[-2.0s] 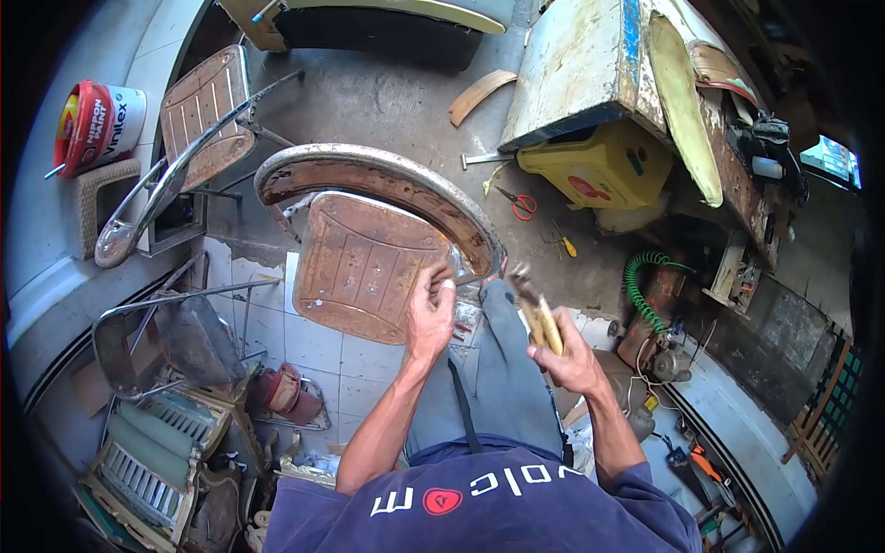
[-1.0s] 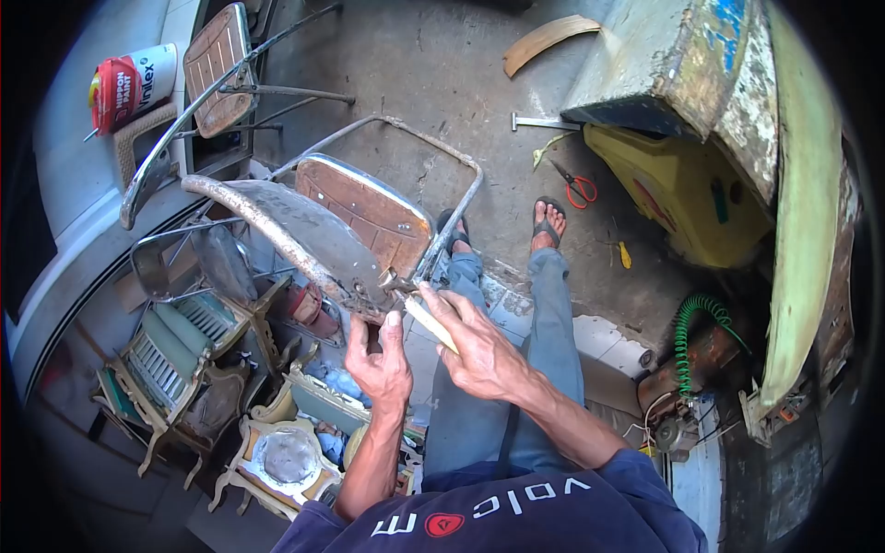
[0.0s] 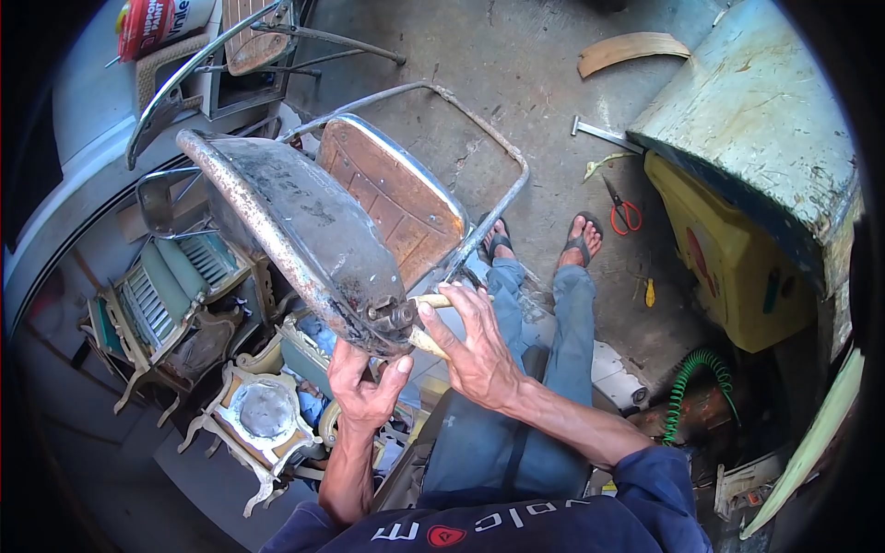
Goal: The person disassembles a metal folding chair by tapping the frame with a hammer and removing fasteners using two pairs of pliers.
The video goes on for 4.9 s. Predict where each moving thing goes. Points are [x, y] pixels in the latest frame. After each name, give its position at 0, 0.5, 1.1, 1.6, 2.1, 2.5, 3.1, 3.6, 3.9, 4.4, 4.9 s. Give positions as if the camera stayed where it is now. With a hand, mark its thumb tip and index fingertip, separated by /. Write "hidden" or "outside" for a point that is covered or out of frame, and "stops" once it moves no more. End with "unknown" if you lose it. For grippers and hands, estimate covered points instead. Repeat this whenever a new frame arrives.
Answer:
yellow-handled pincers: [426, 322] [429, 329] [424, 345] [451, 357] [478, 359] [567, 298] [601, 294] [580, 327] [573, 350] [477, 316] [430, 345]
red-handled pliers: hidden hidden hidden hidden [467, 291] [467, 291] [490, 285] [494, 298] [415, 367] [344, 333] [370, 368]
left hand: [408, 358]/[391, 323] [405, 359]/[391, 328] [410, 348]/[394, 321] [419, 351]/[380, 305] [416, 356]/[359, 305] [457, 305]/[453, 298] [499, 288]/[491, 287] [502, 302]/[503, 305] [429, 381]/[440, 382] [411, 344]/[372, 324] [405, 354]/[381, 336]
right hand: [446, 349]/[415, 309] [468, 349]/[428, 305] [461, 396]/[445, 320] [465, 390]/[450, 319] [477, 395]/[461, 335] [564, 315]/[558, 284] [591, 308]/[604, 290] [573, 352]/[577, 322] [566, 385]/[568, 343] [494, 366]/[479, 299] [465, 384]/[440, 306]

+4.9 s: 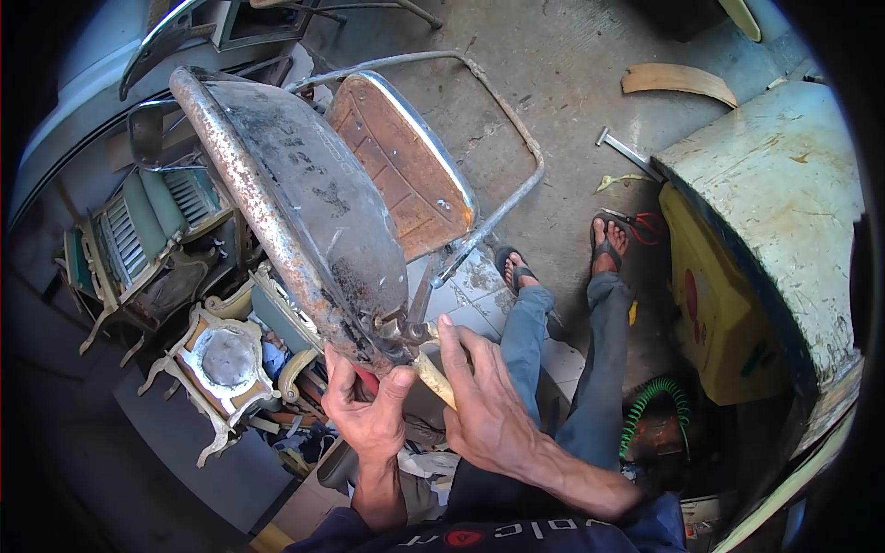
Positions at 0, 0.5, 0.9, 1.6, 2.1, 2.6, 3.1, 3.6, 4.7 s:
yellow-handled pincers: [430, 357] [425, 347] [430, 341] [432, 329] [429, 331] [433, 352] [434, 349] [467, 327] [82, 399]
red-handled pliers: [365, 376] [365, 379] [370, 376] [367, 376] [365, 375] [368, 373] [361, 354] [362, 350] hidden
left hand: [406, 367]/[378, 338] [409, 373]/[382, 337] [409, 371]/[372, 325] [409, 366]/[367, 316] [407, 361]/[364, 312] [410, 359]/[373, 320] [413, 362]/[384, 322] [411, 373]/[390, 324] [404, 333]/[432, 301]
right hand: [459, 400]/[450, 320] [445, 366]/[436, 307] [449, 369]/[438, 302] [441, 351]/[425, 306] [445, 347]/[425, 302] [483, 397]/[445, 317] [494, 392]/[449, 307] [497, 380]/[464, 306] [128, 405]/[134, 382]

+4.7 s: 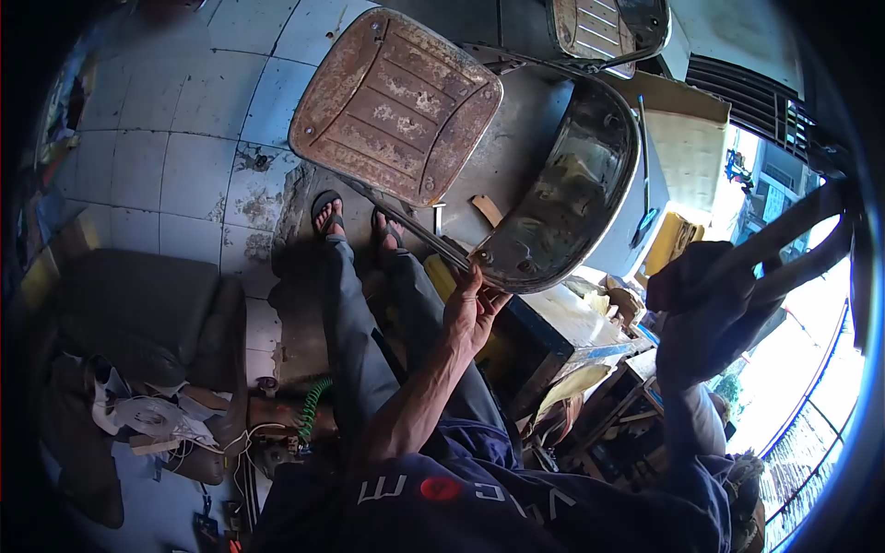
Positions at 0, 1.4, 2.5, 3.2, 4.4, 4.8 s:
yellow-handled pincers: [774, 252] [577, 355] [493, 300] [473, 281] [469, 302] [490, 318]
red-handled pliers: hidden [432, 263] [509, 280] [509, 283] [457, 283] [455, 268]
left hand: [473, 266]/[479, 257] [469, 289]/[468, 285] [511, 289]/[496, 262] [508, 299]/[492, 263] [433, 324]/[459, 293] [425, 288]/[459, 267]
right hand: [695, 264]/[674, 243] [550, 375]/[547, 365] [479, 328]/[501, 288] [444, 301]/[496, 277] [458, 303]/[482, 271] [484, 339]/[481, 313]

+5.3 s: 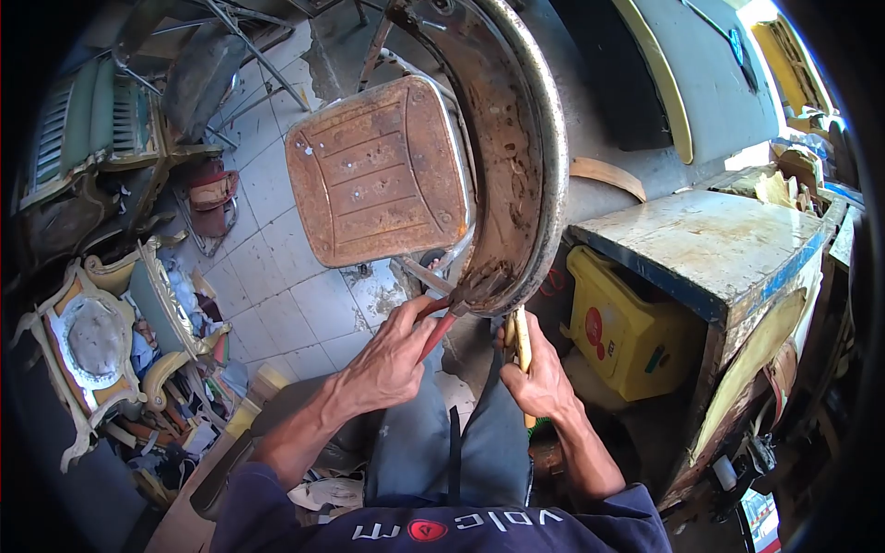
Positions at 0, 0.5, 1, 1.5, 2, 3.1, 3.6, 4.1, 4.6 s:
yellow-handled pincers: [519, 340] [516, 342] [504, 338] [488, 326] [537, 347] [544, 343] [556, 342] [516, 337] [517, 340]
red-handled pliers: [448, 312] [450, 314] [450, 327] [451, 333] [448, 285] [441, 292] [452, 265] [445, 300] [432, 290]
left hand: [409, 356]/[441, 318] [423, 355]/[444, 325] [426, 371]/[438, 358] [424, 393]/[440, 371] [402, 308]/[426, 285] [406, 332]/[430, 284] [412, 274]/[431, 255] [407, 336]/[435, 312] [402, 354]/[427, 289]
right hand: [511, 366]/[507, 318] [507, 374]/[504, 324] [492, 359]/[497, 301] [465, 313]/[482, 271] [531, 389]/[520, 349] [540, 386]/[524, 348] [562, 381]/[524, 341] [504, 356]/[507, 303] [512, 366]/[501, 309]

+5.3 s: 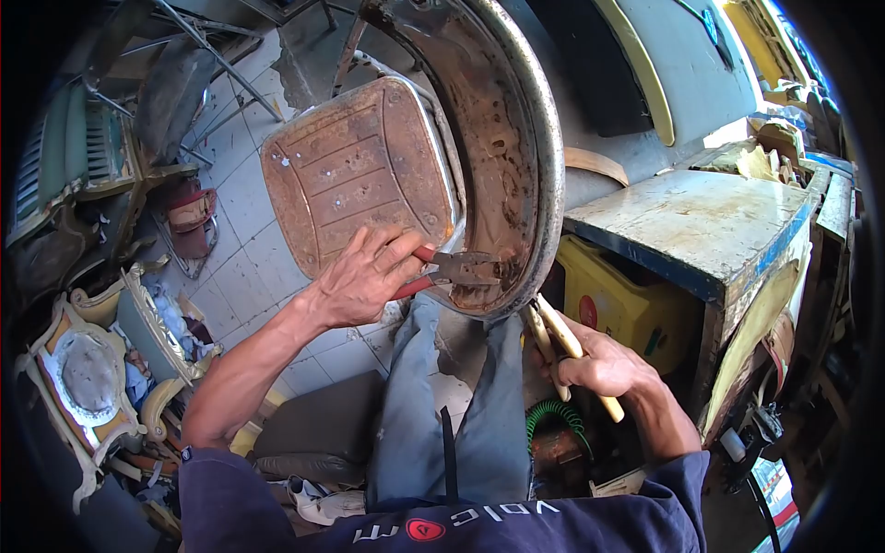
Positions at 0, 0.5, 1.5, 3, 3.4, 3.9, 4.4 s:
yellow-handled pincers: [556, 339] [499, 321] [542, 302] [503, 326] [509, 327] [510, 313] [524, 299]
red-handled pliers: [438, 268] [440, 322] [376, 273] [327, 247] [359, 245] [355, 255] [349, 271]
left hand: [397, 283]/[417, 260] [409, 377]/[446, 345] [364, 288]/[389, 274] [345, 270]/[353, 249] [365, 247]/[365, 230] [361, 257]/[358, 242] [356, 261]/[360, 235]
right hand: [558, 376]/[534, 337] [489, 321]/[492, 289] [562, 338]/[544, 284] [520, 369]/[516, 297] [533, 380]/[516, 310] [532, 357]/[527, 288] [550, 331]/[536, 273]

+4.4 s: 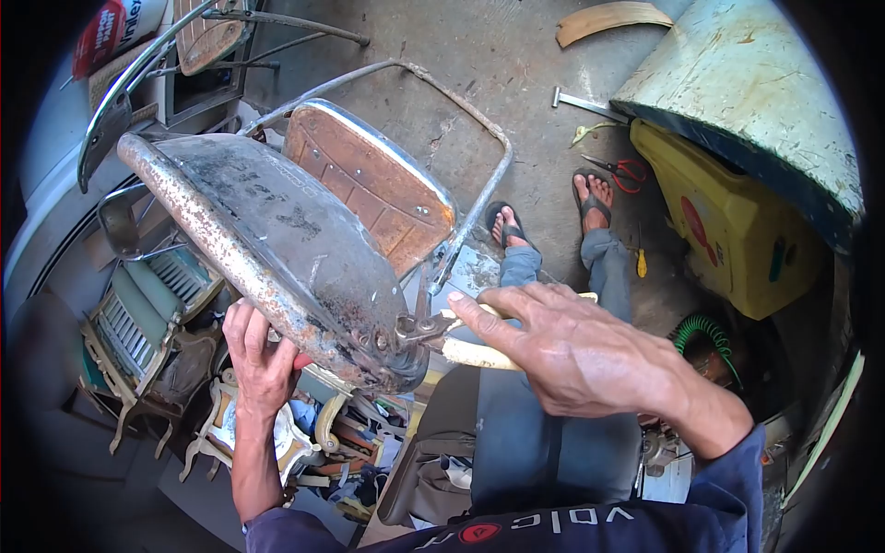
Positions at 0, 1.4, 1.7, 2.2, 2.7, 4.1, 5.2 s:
yellow-handled pincers: [463, 339] [444, 350] [437, 315] [463, 392] [495, 388] [435, 364] [433, 329]
red-handled pliers: [299, 359] hidden [355, 400] [376, 347] [371, 328] [310, 357] [349, 360]
left hand: [307, 343]/[292, 326] [337, 383]/[358, 360] [354, 447]/[357, 446] [359, 380]/[350, 342] [351, 348]/[345, 321] [321, 359]/[304, 354] [339, 390]/[347, 385]
right hand: [536, 359]/[473, 294] [473, 365]/[432, 306] [449, 314]/[420, 292] [496, 432]/[448, 339] [518, 432]/[472, 334] [470, 399]/[443, 325] [452, 333]/[415, 303]

